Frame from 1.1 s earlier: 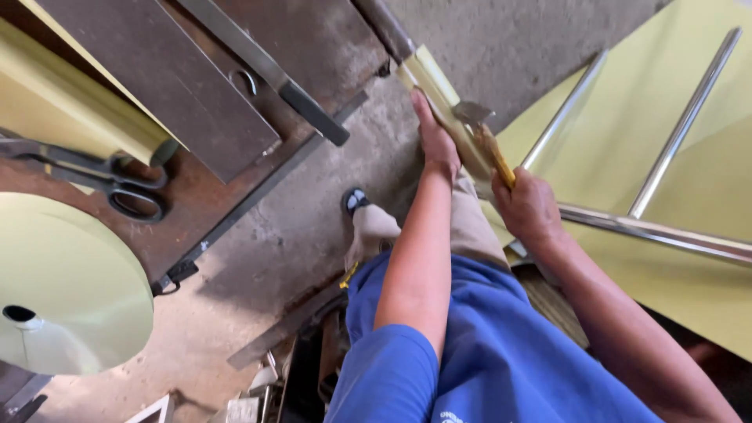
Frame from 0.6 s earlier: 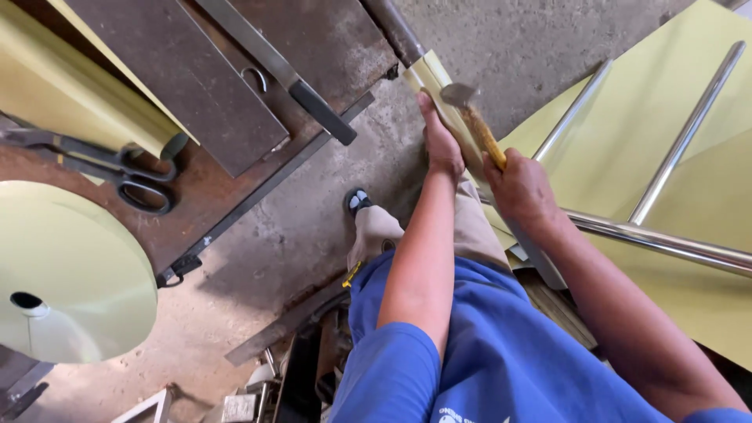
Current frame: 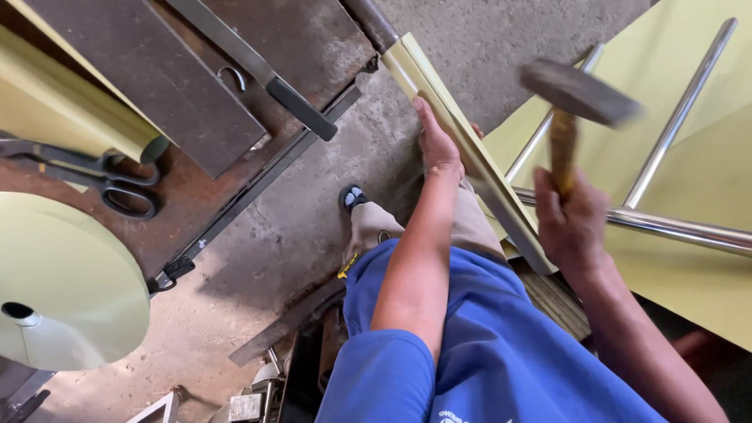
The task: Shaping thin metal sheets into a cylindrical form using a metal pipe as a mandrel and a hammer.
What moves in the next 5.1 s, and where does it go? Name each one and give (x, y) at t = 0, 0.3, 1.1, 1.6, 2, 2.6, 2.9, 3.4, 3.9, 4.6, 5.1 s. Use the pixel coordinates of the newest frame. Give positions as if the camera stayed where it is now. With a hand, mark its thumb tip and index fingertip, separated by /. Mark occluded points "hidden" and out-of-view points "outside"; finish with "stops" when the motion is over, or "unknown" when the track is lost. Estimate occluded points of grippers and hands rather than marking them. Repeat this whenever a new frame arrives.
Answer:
hammer with yellow wooden handle: (565, 139) (512, 146) (498, 171) (546, 174) (501, 170) (505, 166) (488, 158) (485, 147) (463, 99) (556, 214) (658, 321)
rolled yellow-green sheet metal tube: (472, 156) (472, 150) (472, 160) (468, 148) (473, 150) (474, 151) (472, 157) (469, 156) (479, 173) (500, 195) (596, 297)
left hand: (414, 101)/(456, 109) (409, 105)/(448, 101) (415, 105)/(435, 103) (410, 98)/(450, 104) (414, 100)/(446, 105) (414, 102)/(436, 105) (411, 107)/(440, 108) (414, 108)/(447, 109) (418, 113)/(447, 117) (488, 148)/(466, 149) (582, 277)/(538, 258)
right hand: (538, 177)/(543, 190) (513, 176)/(527, 187) (502, 187)/(520, 199) (524, 187)/(531, 198) (505, 185)/(515, 197) (496, 185)/(513, 196) (493, 176)/(510, 189) (488, 165)/(506, 181) (471, 123)/(490, 135) (528, 252)/(541, 246) (641, 368)/(666, 359)

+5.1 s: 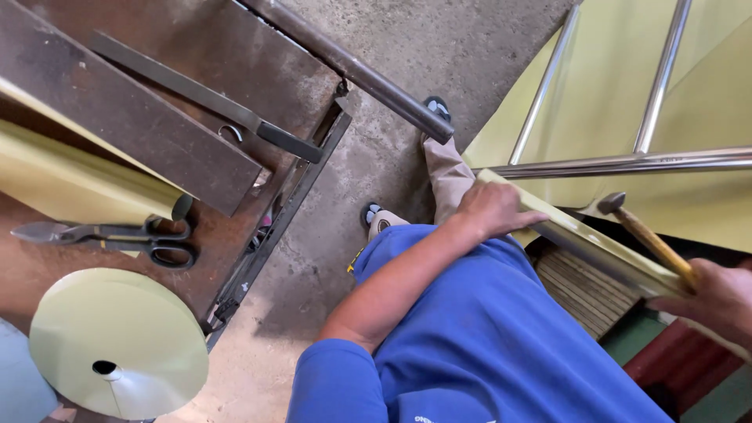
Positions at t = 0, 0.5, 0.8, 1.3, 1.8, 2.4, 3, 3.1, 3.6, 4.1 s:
hammer with yellow wooden handle: (660, 248) (635, 179) (609, 111) (639, 243) (691, 264) (618, 247) (555, 175) (548, 166) (443, 93) (442, 85)
rolled yellow-green sheet metal tube: (582, 239) (605, 104) (501, 51) (542, 148) (564, 215) (502, 198) (457, 145) (455, 140) (441, 135) (449, 132)
left hand: (548, 219)/(509, 215) (533, 186)/(510, 158) (516, 89)/(516, 84) (507, 91)/(513, 71) (490, 165)/(500, 146) (448, 139)/(448, 138) (386, 68)/(383, 77) (388, 65)/(381, 74) (387, 73)/(379, 81) (365, 81)/(390, 84)

